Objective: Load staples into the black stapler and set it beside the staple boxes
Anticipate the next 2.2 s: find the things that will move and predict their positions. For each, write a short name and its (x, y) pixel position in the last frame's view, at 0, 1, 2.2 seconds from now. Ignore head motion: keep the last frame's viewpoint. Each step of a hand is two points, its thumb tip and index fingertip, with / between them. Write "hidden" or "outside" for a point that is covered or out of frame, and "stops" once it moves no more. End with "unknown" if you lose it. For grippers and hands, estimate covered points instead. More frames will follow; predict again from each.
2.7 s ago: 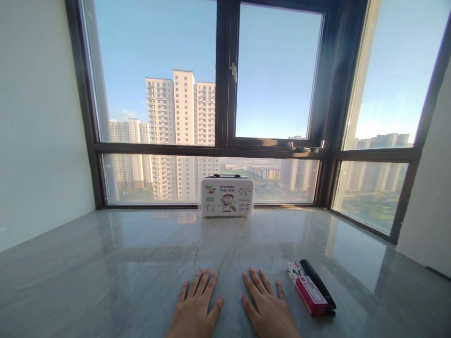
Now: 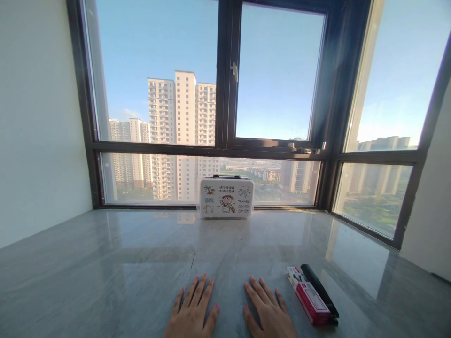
left hand: (218, 307)/(213, 282) (218, 307)/(213, 282) (206, 295)/(207, 327)
right hand: (246, 308)/(245, 284) (254, 301)/(258, 330) (261, 287)/(250, 314)

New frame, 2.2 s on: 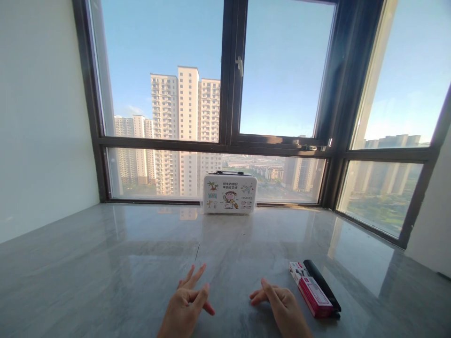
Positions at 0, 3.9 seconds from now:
left hand: (211, 285)/(211, 314) (228, 283)/(240, 279)
right hand: (265, 279)/(253, 304) (294, 263)/(292, 253)

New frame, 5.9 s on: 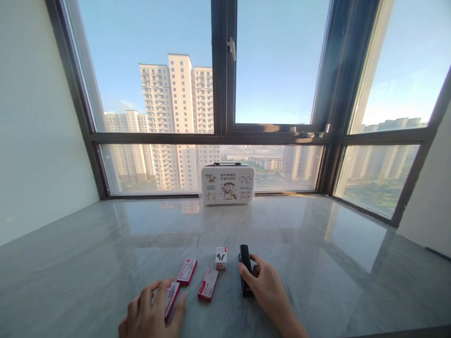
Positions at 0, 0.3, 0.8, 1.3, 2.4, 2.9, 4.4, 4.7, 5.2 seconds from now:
black stapler: (246, 269) (251, 277) (241, 276) (244, 274) (251, 271) (253, 272) (253, 272) (253, 273) (237, 275)
pink staple box: (208, 284) (214, 273) (235, 306) (235, 306) (235, 306) (230, 305) (241, 299) stops
right hand: (243, 262)/(244, 261) (249, 271)/(251, 265) (241, 279)/(235, 264) (262, 244)/(255, 248) (231, 278)/(232, 280) (231, 297)/(229, 299) (252, 289)/(263, 309) (273, 275)/(277, 272) (231, 271)/(236, 265)

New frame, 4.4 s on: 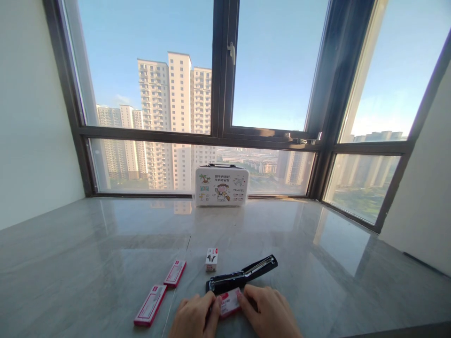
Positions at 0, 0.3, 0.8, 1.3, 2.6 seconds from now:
black stapler: (243, 276) (242, 276) (225, 277) (219, 277) (239, 288)
pink staple box: (229, 302) (229, 302) (229, 302) (208, 311) hidden
pink staple box with white label: (175, 273) (175, 273) (175, 273) (175, 273) (200, 260)
left hand: (219, 301)/(216, 316) (219, 299)/(220, 292) (216, 295)/(220, 291) (210, 313)/(208, 311) (213, 284)/(215, 268)
right hand: (240, 291)/(250, 312) (261, 278)/(266, 274) (220, 273)/(226, 267) (216, 284)/(225, 275) (232, 273)/(230, 286)

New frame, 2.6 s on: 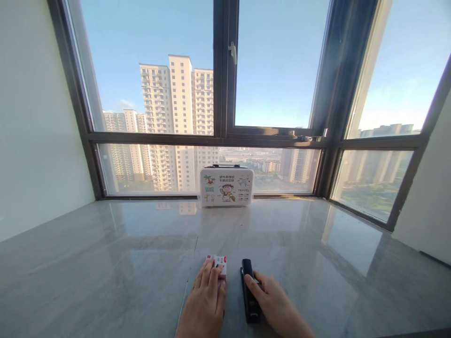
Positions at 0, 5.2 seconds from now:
black stapler: (249, 289) (174, 295)
small white printed box: (221, 266) (165, 278)
pink staple box with white label: (209, 261) (153, 277)
right hand: (242, 274)/(240, 287) (190, 292)/(185, 289)

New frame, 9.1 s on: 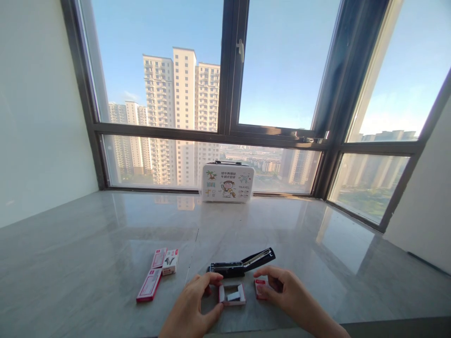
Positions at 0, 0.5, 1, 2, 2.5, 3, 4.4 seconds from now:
pink staple box: (264, 287) hidden hidden (272, 289) (272, 289) (257, 294) (247, 291)
silver strip of staples: (234, 296) (231, 297) (229, 299) (274, 273) (277, 269) stops
left hand: (218, 306)/(223, 280) (218, 307)/(224, 285) (220, 307)/(223, 287) (218, 307)/(223, 288) (218, 306)/(223, 287) (219, 307)/(224, 287) (227, 312)/(233, 288)
right hand: (257, 287)/(254, 279) (242, 308)/(238, 304) (236, 299)/(233, 298) (272, 271)/(277, 275) (282, 268)/(282, 270) (260, 308)/(256, 294) (248, 305)/(244, 291)

